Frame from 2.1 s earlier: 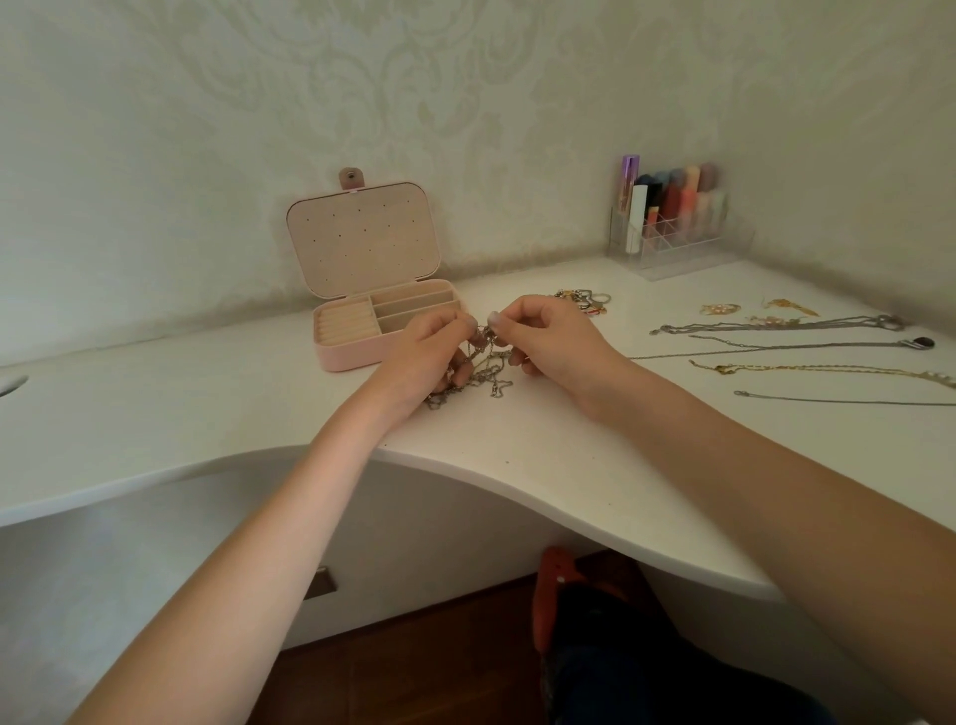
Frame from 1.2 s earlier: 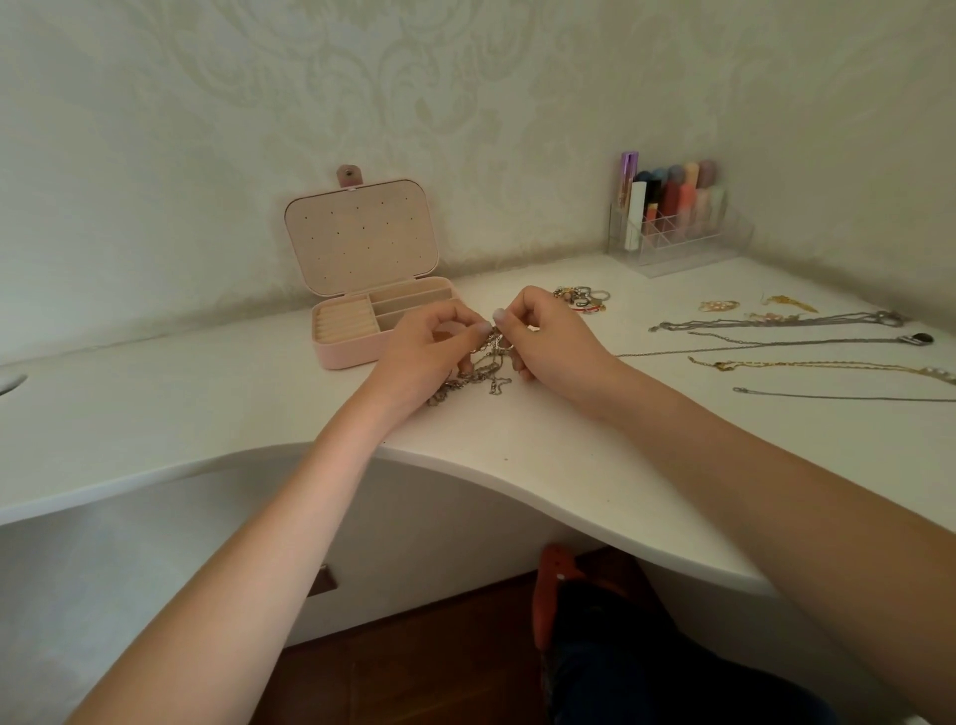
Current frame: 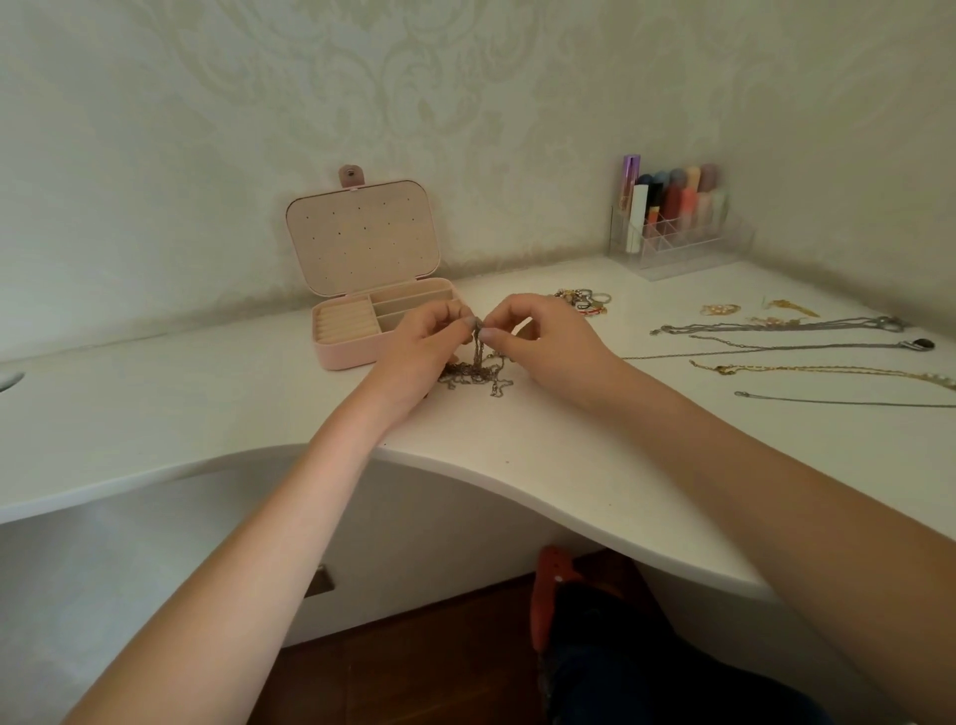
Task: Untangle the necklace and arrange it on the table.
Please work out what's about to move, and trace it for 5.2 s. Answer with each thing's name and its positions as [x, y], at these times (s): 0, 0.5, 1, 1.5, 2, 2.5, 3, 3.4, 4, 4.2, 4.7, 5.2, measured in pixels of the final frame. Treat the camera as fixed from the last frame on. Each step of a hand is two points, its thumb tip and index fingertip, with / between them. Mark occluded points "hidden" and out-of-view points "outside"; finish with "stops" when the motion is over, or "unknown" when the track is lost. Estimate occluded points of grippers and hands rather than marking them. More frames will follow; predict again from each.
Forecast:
thin silver chain necklace: hidden hidden [509, 312] [513, 287] [479, 355] [482, 351] [490, 345] [502, 333] [518, 321] [514, 316] [533, 294] [486, 359]
left hand: [477, 315]/[483, 329] [486, 331]/[489, 337] [438, 309]/[459, 306] [410, 313]/[428, 305] [448, 309]/[459, 314] [472, 321]/[480, 332] [469, 321]/[479, 333] [504, 339]/[505, 323] [501, 346]/[501, 341] [479, 342]/[501, 338] [482, 334]/[495, 339] [472, 317]/[481, 314]
right hand: [478, 332]/[480, 334] [514, 295]/[510, 308] [555, 285]/[565, 297] [587, 239]/[608, 268] [481, 308]/[494, 339] [476, 326]/[484, 334] [498, 298]/[498, 310] [500, 297]/[514, 290] [544, 272]/[551, 265] [550, 277]/[552, 265] [610, 228]/[616, 216] [497, 341]/[493, 347]

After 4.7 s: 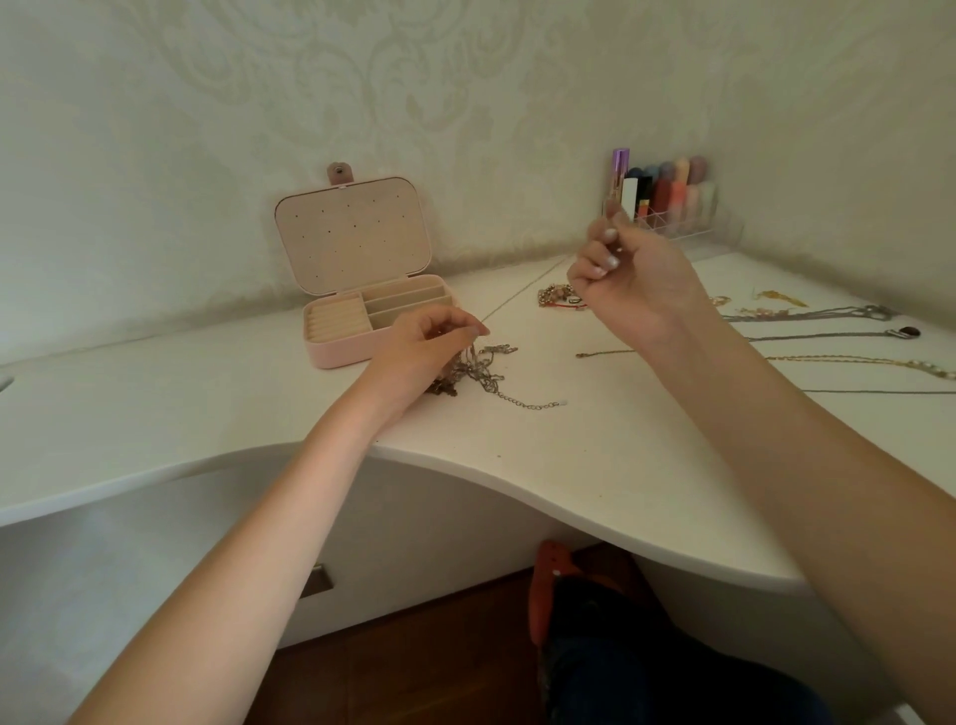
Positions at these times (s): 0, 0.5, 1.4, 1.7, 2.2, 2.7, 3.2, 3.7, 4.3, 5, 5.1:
thin silver chain necklace: [523, 288] [478, 354] [496, 340] [511, 336] [520, 306] [533, 319] [596, 340] [561, 343] [558, 278] [562, 255] [562, 255]
tangled chain necklace with charms: [471, 372] [466, 377] [477, 377] [473, 377] [453, 378] [460, 375] [471, 371] [406, 375] stops
left hand: [474, 330]/[486, 334] [463, 312]/[471, 309] [454, 349]/[487, 319] [446, 351]/[469, 340] [398, 333]/[414, 322] [382, 331]/[399, 330] [401, 332]/[419, 338] [551, 317]/[564, 295] [491, 270]/[508, 290] [448, 259]/[454, 283] [449, 264]/[456, 285]
right hand: [599, 221]/[604, 209] [488, 336]/[484, 342] [516, 291]/[511, 296] [558, 274]/[555, 272] [628, 226]/[629, 230] [694, 198]/[694, 210] [640, 201]/[646, 206] [546, 298]/[500, 265] [612, 226]/[591, 200] [713, 205]/[705, 179] [716, 207]/[710, 184]

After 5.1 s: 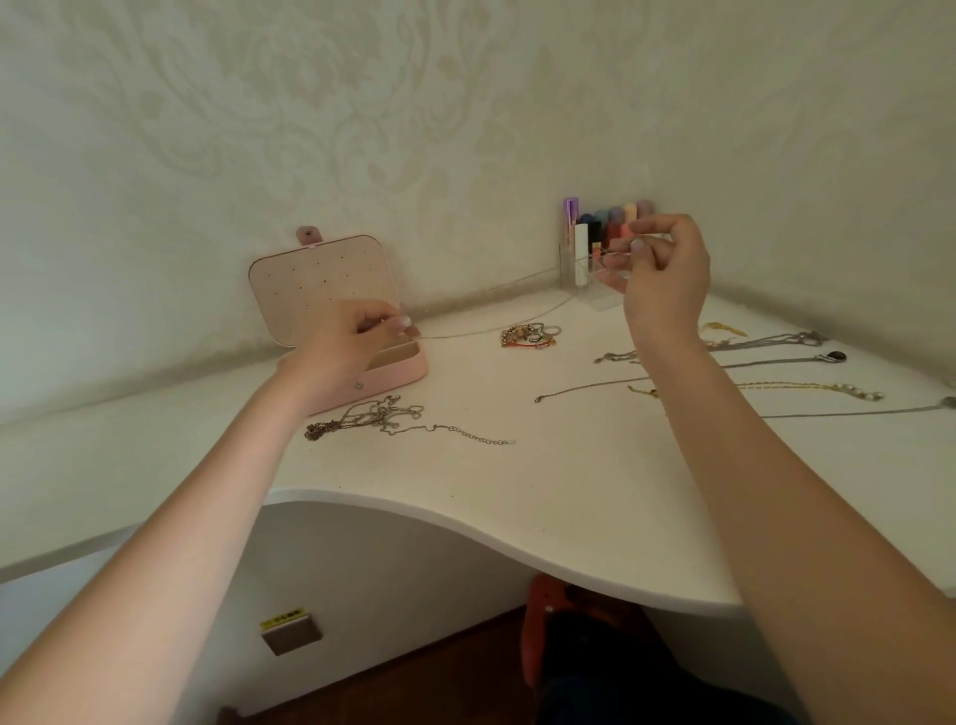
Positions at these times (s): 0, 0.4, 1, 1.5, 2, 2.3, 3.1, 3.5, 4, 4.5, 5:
thin silver chain necklace: [500, 306] [541, 317] [709, 384] [803, 437] [826, 446] [795, 445] [740, 445] stops
tangled chain necklace with charms: [370, 419] [370, 419] [370, 419] [370, 419] [370, 419] [370, 419] [393, 421] [331, 422] [373, 393] [393, 392] [398, 399]
left hand: [406, 315]/[416, 334] [428, 365]/[443, 379] [560, 416]/[555, 427] [634, 427]/[651, 423] [661, 447]/[684, 434] [701, 477]/[692, 413] [349, 424]/[388, 393] [312, 427]/[320, 419] [358, 357]/[355, 367] [377, 365]/[373, 358] [380, 360]/[393, 362]
right hand: [645, 253]/[634, 235] [673, 263]/[655, 245] [891, 334]/[879, 316] outside outside [888, 395]/[906, 369] [526, 387]/[511, 371] [354, 414]/[340, 415] [382, 335]/[365, 350] [405, 351]/[397, 354] [406, 344]/[398, 348]

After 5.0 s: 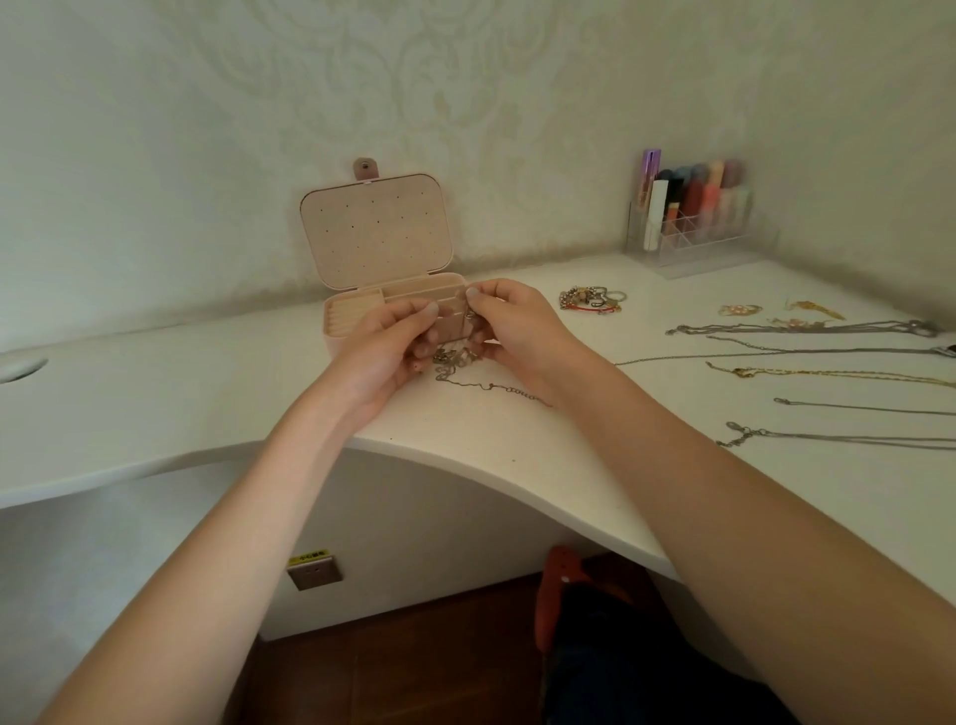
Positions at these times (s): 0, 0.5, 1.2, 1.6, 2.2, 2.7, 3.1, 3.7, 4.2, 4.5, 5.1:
silver necklace with small pendant: hidden hidden [481, 367] [455, 364] [475, 367] [491, 316] [499, 301] [547, 291] [592, 311] [616, 318] [533, 348]
tangled chain necklace with charms: [454, 353] [462, 352] [469, 351] [425, 367] [465, 387] [477, 386] [477, 386] [461, 377] [446, 369] [437, 370] [386, 375]
left hand: [437, 309]/[452, 313] [469, 337]/[467, 335] [471, 332]/[470, 333] [400, 296]/[406, 307] [425, 322]/[423, 343] [493, 318]/[495, 302] [490, 314]/[484, 326] [482, 338]/[480, 342] [427, 307]/[428, 325] [406, 288]/[412, 327] [532, 283]/[542, 285]
right hand: [466, 295]/[457, 299] [472, 282]/[459, 279] [478, 272]/[475, 266] [472, 356]/[477, 357] [495, 363]/[499, 359] [493, 284]/[495, 280] [526, 260]/[535, 252] [672, 226]/[678, 223] [713, 236]/[726, 234] [733, 240]/[746, 235] [525, 251]/[526, 237]

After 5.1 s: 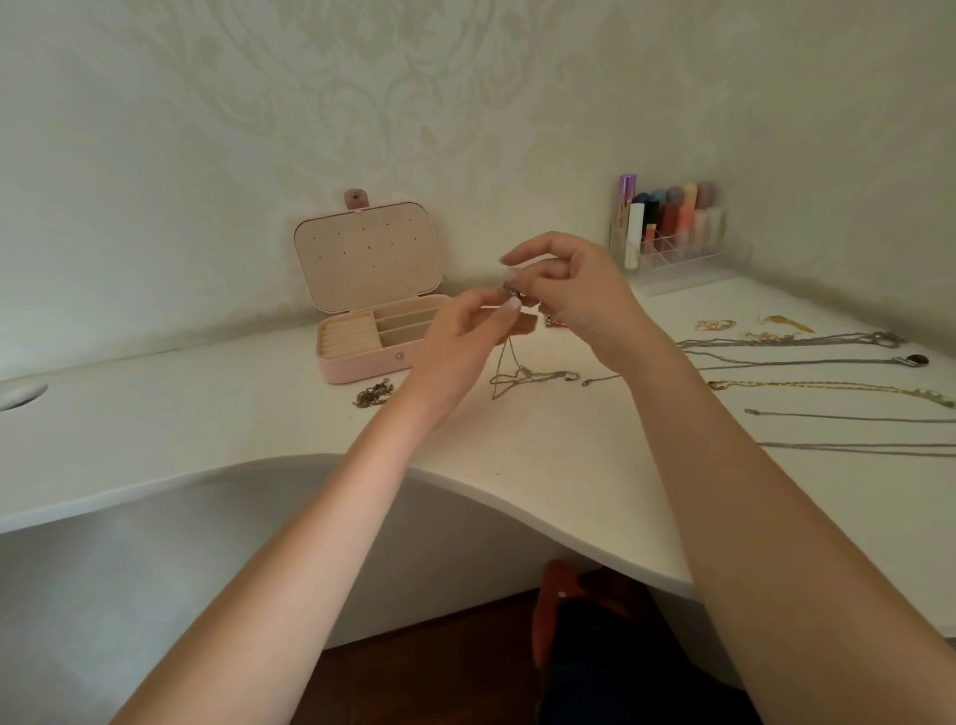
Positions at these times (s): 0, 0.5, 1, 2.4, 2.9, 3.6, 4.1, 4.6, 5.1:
silver necklace with small pendant: [515, 366] [536, 311] [563, 325] [560, 304] [560, 342] [547, 352] stops
left hand: [513, 304]/[523, 306] [493, 331]/[506, 328] [491, 335]/[499, 330] [542, 324]/[548, 321] [487, 347]/[497, 348] [411, 359]/[430, 344] [422, 407]/[410, 374] [376, 386]/[391, 382] [350, 356]/[350, 352]
right hand: [505, 275]/[506, 262] [581, 260]/[585, 239] [631, 262]/[650, 238] [562, 266]/[577, 243] [631, 316]/[615, 299] [574, 289]/[558, 290] [475, 361]/[441, 361] [429, 388]/[408, 396] [406, 366]/[396, 373]

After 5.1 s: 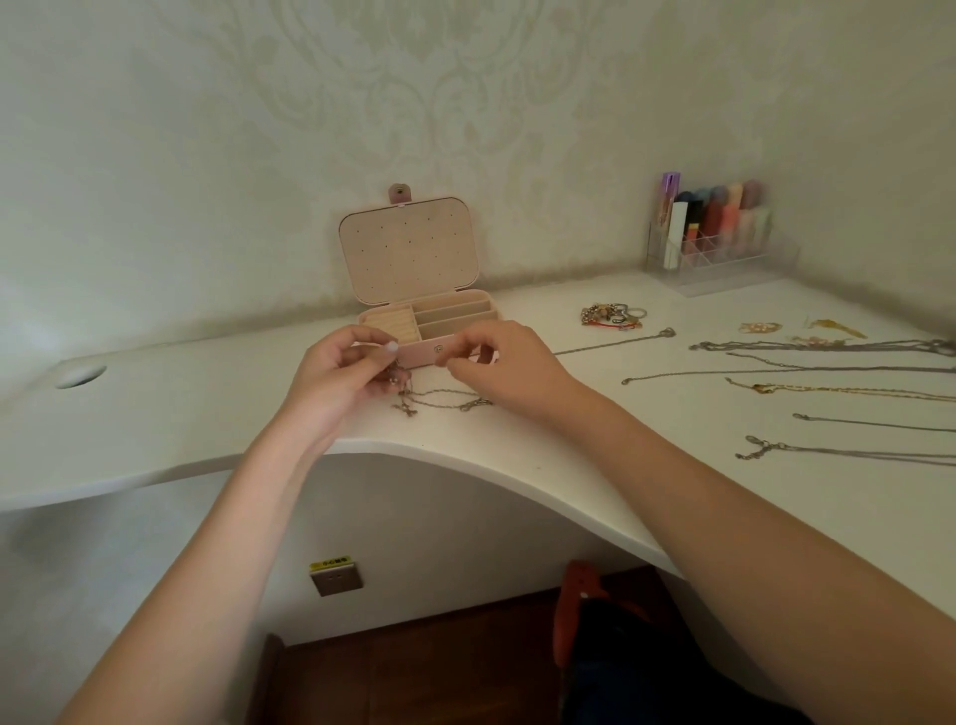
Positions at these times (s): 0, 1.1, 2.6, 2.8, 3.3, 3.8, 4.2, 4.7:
tangled chain necklace with charms: [426, 393] [432, 396] [474, 386] [483, 379] [468, 335] [527, 349] [535, 367] [523, 382]
left hand: [394, 347]/[394, 343] [406, 347]/[419, 353] [318, 322]/[341, 344] [308, 319]/[341, 348] [310, 323]/[336, 347] [375, 365]/[392, 356] [406, 401]/[436, 395] [403, 395]/[433, 389]
right hand: [449, 359]/[439, 365] [460, 325]/[455, 341] [493, 294]/[480, 330] [491, 318]/[489, 318] [517, 296]/[505, 299] [589, 275]/[578, 283] [606, 275]/[591, 281] [611, 327]/[586, 333]

